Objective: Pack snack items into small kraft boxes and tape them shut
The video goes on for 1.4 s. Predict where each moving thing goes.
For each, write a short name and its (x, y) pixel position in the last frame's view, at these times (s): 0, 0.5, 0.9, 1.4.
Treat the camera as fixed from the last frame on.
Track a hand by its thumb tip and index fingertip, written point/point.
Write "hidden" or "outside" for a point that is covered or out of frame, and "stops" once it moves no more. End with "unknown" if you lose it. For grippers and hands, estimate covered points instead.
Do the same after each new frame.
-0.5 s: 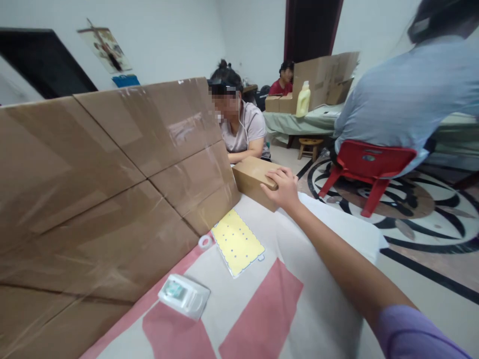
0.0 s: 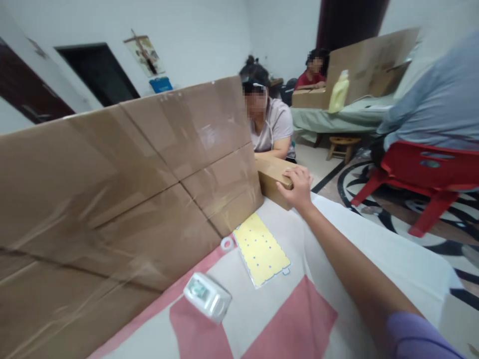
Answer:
small kraft box: (275, 179) (217, 221) stops
right hand: (278, 182)/(283, 176) (235, 204)/(223, 186) outside outside

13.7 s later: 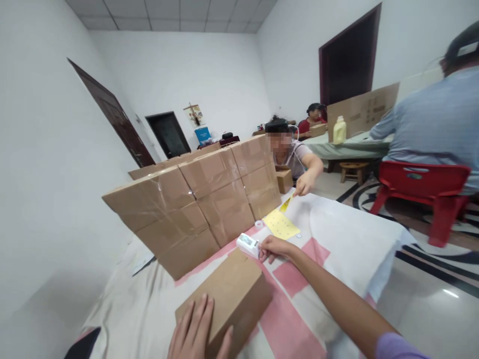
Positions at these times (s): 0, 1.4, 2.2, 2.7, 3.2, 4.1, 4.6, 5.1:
small kraft box: (228, 297) (225, 298) (219, 304) (220, 302) (223, 301) (222, 294) (222, 289) (223, 291)
left hand: (220, 325)/(212, 298) (227, 325)/(214, 302) (230, 334)/(209, 299) (231, 330)/(211, 301) (229, 328)/(214, 302) (226, 323)/(213, 301) stops
right hand: (256, 248)/(265, 254) (238, 250)/(245, 251) (230, 275)/(230, 268) unknown

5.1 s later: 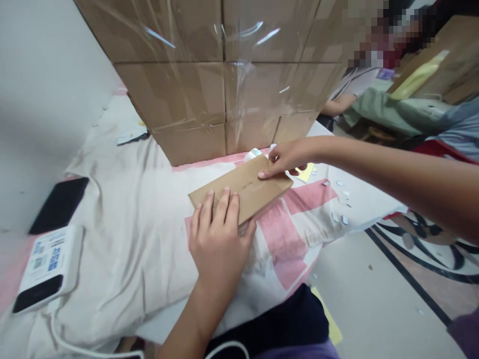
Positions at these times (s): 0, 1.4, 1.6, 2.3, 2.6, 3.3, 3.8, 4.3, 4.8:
small kraft box: (241, 189) (371, 191) (453, 176) (332, 113) stops
small blue-edged white sticker: hidden hidden (344, 221) (344, 221) (344, 221) (348, 212) (342, 202) (341, 208) (343, 209)
left hand: (250, 216)/(237, 194) (260, 225)/(269, 196) (302, 221)/(310, 201) (310, 207)/(311, 192) (313, 207)/(311, 191) unknown
right hand: (258, 177)/(277, 172) (411, 238)/(429, 200) (460, 207)/outside (351, 140)/(358, 130) (372, 219)/(368, 213) (344, 215)/(344, 210) (343, 208)/(345, 200) (339, 211)/(342, 209) (345, 212)/(338, 207)

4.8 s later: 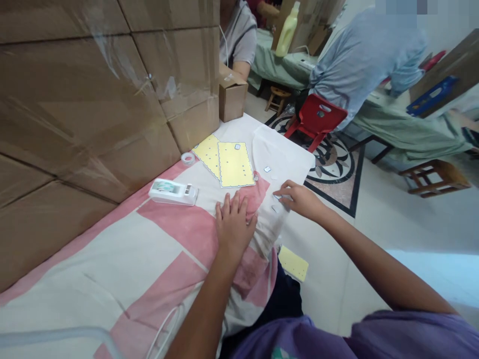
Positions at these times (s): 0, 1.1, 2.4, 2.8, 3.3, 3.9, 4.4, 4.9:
right hand: (280, 199)/(274, 195) (286, 228)/(271, 215) (295, 225)/(280, 217) (287, 174)/(278, 172) (277, 178)/(269, 173) (265, 172)/(272, 171) (262, 168)/(271, 169) (269, 170)/(270, 168)

